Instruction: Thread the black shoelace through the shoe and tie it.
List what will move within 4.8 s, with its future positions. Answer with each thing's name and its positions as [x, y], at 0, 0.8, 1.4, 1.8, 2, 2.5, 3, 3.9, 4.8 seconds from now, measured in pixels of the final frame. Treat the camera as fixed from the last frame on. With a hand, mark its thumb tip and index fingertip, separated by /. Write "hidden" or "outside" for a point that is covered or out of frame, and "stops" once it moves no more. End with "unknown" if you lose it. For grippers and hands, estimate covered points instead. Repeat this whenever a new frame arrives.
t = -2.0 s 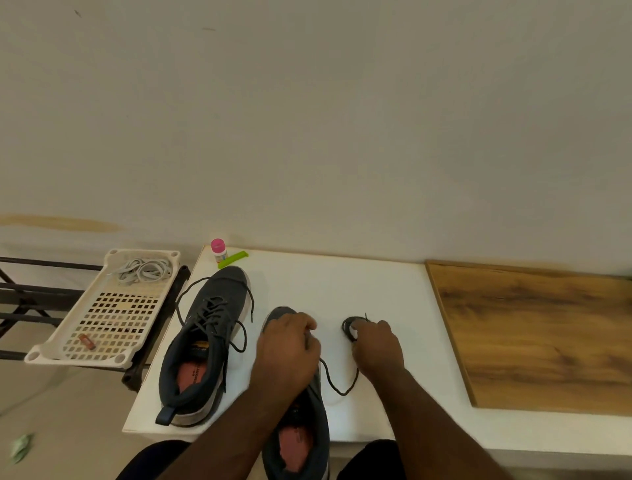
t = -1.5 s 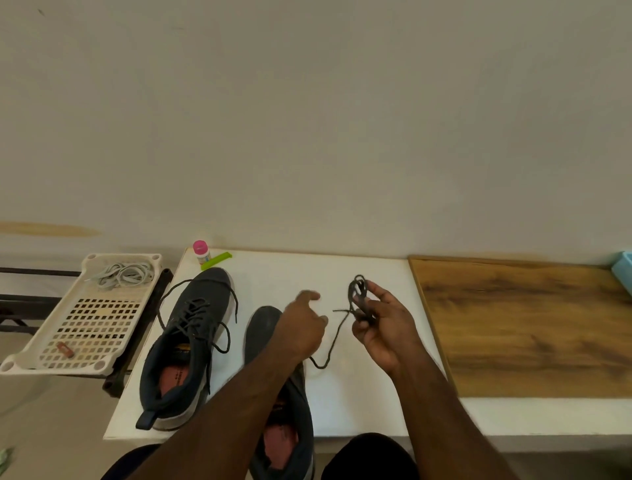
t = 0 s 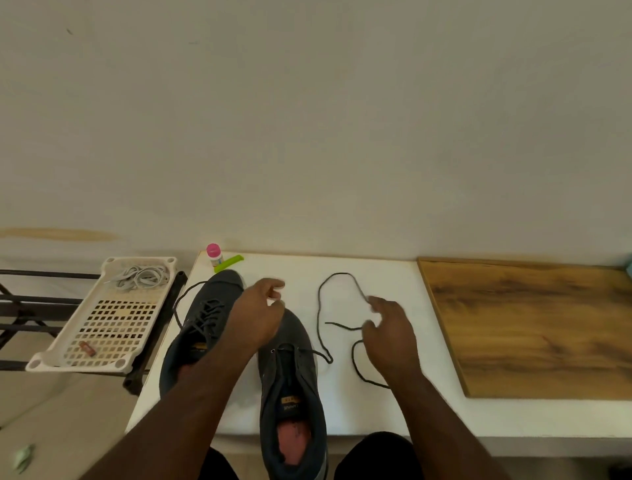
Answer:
dark grey sneaker: [291, 394] [285, 399] [280, 396] [277, 396] [277, 396] [272, 396] [274, 396] [280, 394] [269, 392]
black shoelace: [348, 317] [359, 328] [355, 328] [355, 329] [355, 329] [355, 328] [351, 329] [352, 324] [343, 358]
left hand: [278, 306]/[284, 291] [283, 369]/[279, 359] [270, 359]/[272, 354] [264, 356]/[271, 356] [264, 357]/[272, 357] [261, 349]/[269, 345] [250, 320]/[254, 318] [253, 346]/[260, 343] [274, 330]/[276, 327]
right hand: [359, 323]/[356, 304] [286, 343]/[291, 345] [278, 334]/[280, 338] [281, 350]/[281, 356] [281, 348]/[281, 356] [283, 350]/[280, 353] [280, 356]/[280, 341] [306, 330]/[298, 332] [281, 354]/[282, 345]

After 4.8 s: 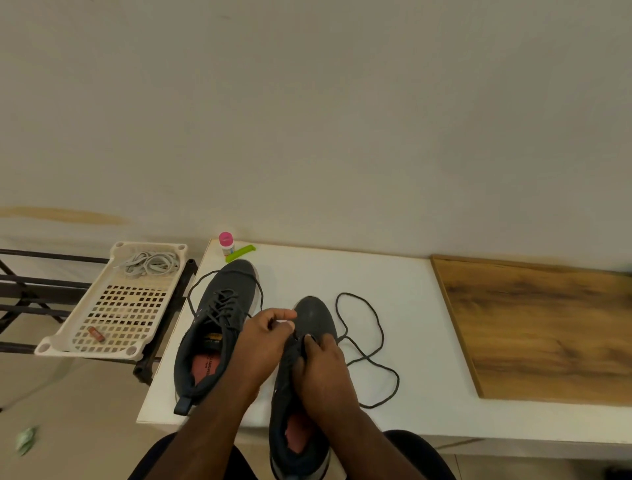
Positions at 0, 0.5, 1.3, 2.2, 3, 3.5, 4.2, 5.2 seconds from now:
dark grey sneaker: [290, 386] [290, 383] [292, 386] [296, 385] [305, 384] [310, 402] [309, 399] [319, 382]
black shoelace: [363, 354] [364, 356] [366, 359] [362, 355] [341, 335] [319, 354] [320, 361] [343, 342]
left hand: [292, 323]/[295, 320] [281, 315]/[278, 326] [297, 336]/[301, 334] [295, 323]/[299, 306] [290, 330]/[304, 327] [316, 359]/[323, 363] [316, 362]/[320, 360] [325, 346]/[332, 358]
right hand: [299, 348]/[298, 338] [300, 345]/[299, 335] [299, 348]/[294, 348] [298, 349]/[292, 347] [335, 339]/[332, 318] [321, 347]/[326, 347] [320, 365]/[314, 373] [356, 322]/[338, 319]

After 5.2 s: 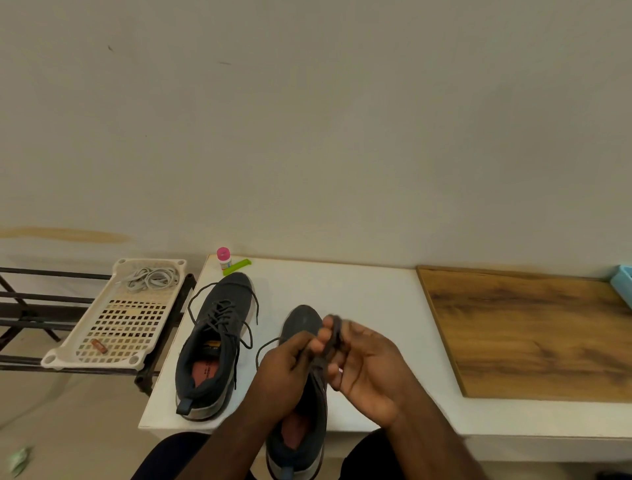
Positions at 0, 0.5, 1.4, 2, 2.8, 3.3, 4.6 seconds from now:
black shoelace: [331, 340] [336, 341] [324, 342] [346, 312] [352, 288] [340, 311] [339, 317]
left hand: [315, 345]/[321, 357] [313, 339]/[319, 352] [309, 342]/[315, 351] [313, 321]/[319, 316] [296, 309]/[297, 276] [332, 318]/[341, 303] [306, 313]/[307, 293]
right hand: [342, 322]/[326, 319] [333, 329]/[315, 334] [323, 324]/[311, 332] [343, 304]/[337, 306] [366, 288]/[360, 288] [346, 292]/[338, 302] [361, 341]/[364, 335]

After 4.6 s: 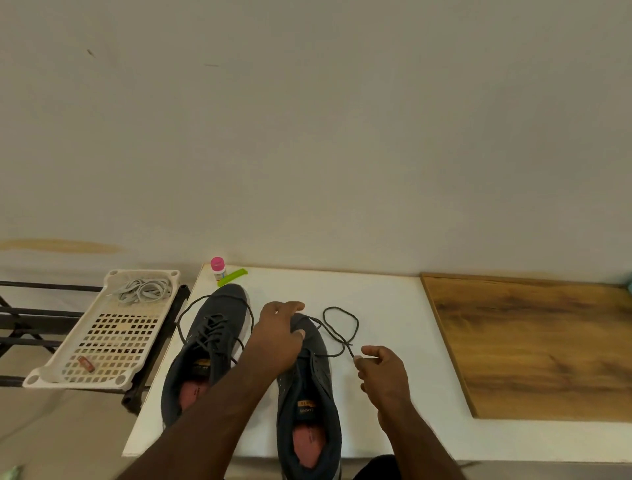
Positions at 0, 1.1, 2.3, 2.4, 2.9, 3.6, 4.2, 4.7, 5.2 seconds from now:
dark grey sneaker: [307, 396] [309, 401] [292, 409] [291, 410] [289, 411] [291, 407] [292, 405] [294, 403] [290, 411]
black shoelace: [338, 331] [344, 349] [354, 369] [354, 369] [353, 370] [354, 372] [356, 370] [359, 366] [355, 379]
left hand: [302, 328]/[303, 307] [312, 372]/[290, 350] [277, 372]/[283, 373] [277, 373]/[283, 372] [276, 370]/[285, 374] [276, 368]/[287, 370] [277, 363]/[289, 369] [283, 368]/[287, 371] [276, 367]/[282, 370]
right hand: [361, 358]/[365, 350] [392, 343]/[399, 328] [300, 373]/[293, 367] [298, 374]/[293, 368] [295, 373]/[291, 366] [296, 368]/[294, 361] [302, 367]/[298, 364] [302, 363]/[297, 363] [294, 394]/[286, 369]

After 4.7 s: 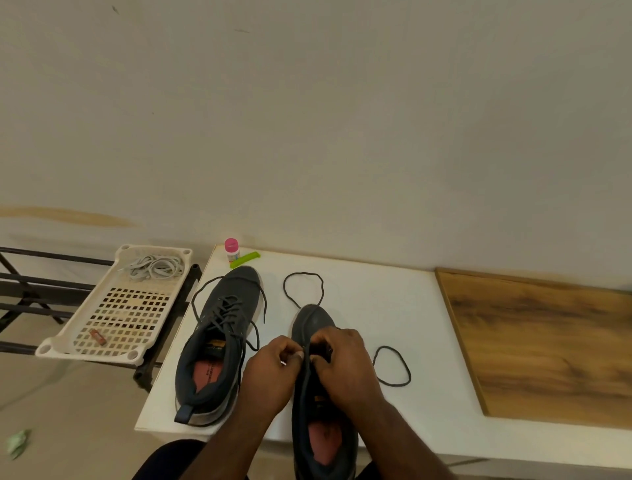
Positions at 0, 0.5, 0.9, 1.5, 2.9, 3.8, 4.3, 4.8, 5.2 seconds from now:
black shoelace: [377, 358] [372, 370] [373, 375] [360, 378] [335, 363] [301, 349] [292, 341] [309, 359] [314, 351]
left hand: [299, 354]/[303, 358] [292, 353]/[298, 356] [272, 338]/[279, 340] [294, 353]/[296, 364] [282, 339]/[291, 352] [291, 338]/[288, 338] [277, 332]/[286, 339] [307, 355]/[302, 373] [298, 349]/[296, 355]
right hand: [319, 351]/[313, 350] [313, 382]/[302, 356] [306, 384]/[305, 354] [307, 388]/[303, 364] [309, 386]/[303, 366] [308, 386]/[302, 366] [309, 387]/[303, 366] [309, 386]/[301, 369] [332, 358]/[331, 348]

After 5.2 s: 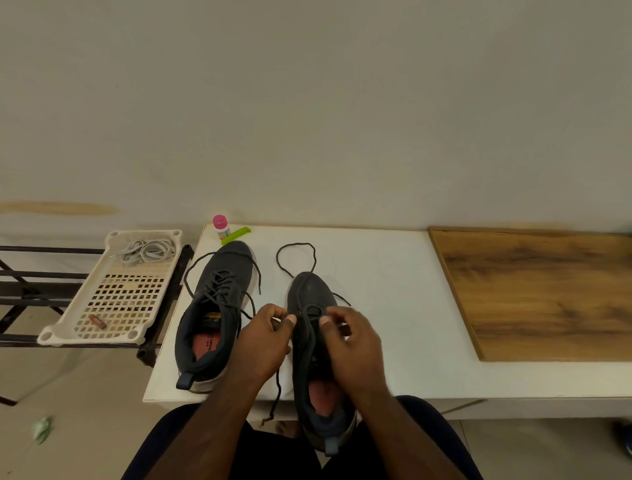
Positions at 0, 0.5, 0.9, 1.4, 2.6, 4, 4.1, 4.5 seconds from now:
black shoelace: [308, 313] [315, 311] [300, 251] [281, 281] [282, 293] stops
left hand: [292, 312]/[291, 319] [292, 312]/[296, 315] [284, 302]/[281, 283] [284, 294]/[290, 289] [318, 316]/[318, 322] stops
right hand: [326, 317]/[325, 309] [347, 297]/[347, 300] [314, 257]/[309, 252] [333, 286]/[331, 280] [336, 326]/[325, 323] [339, 318]/[326, 321] stops

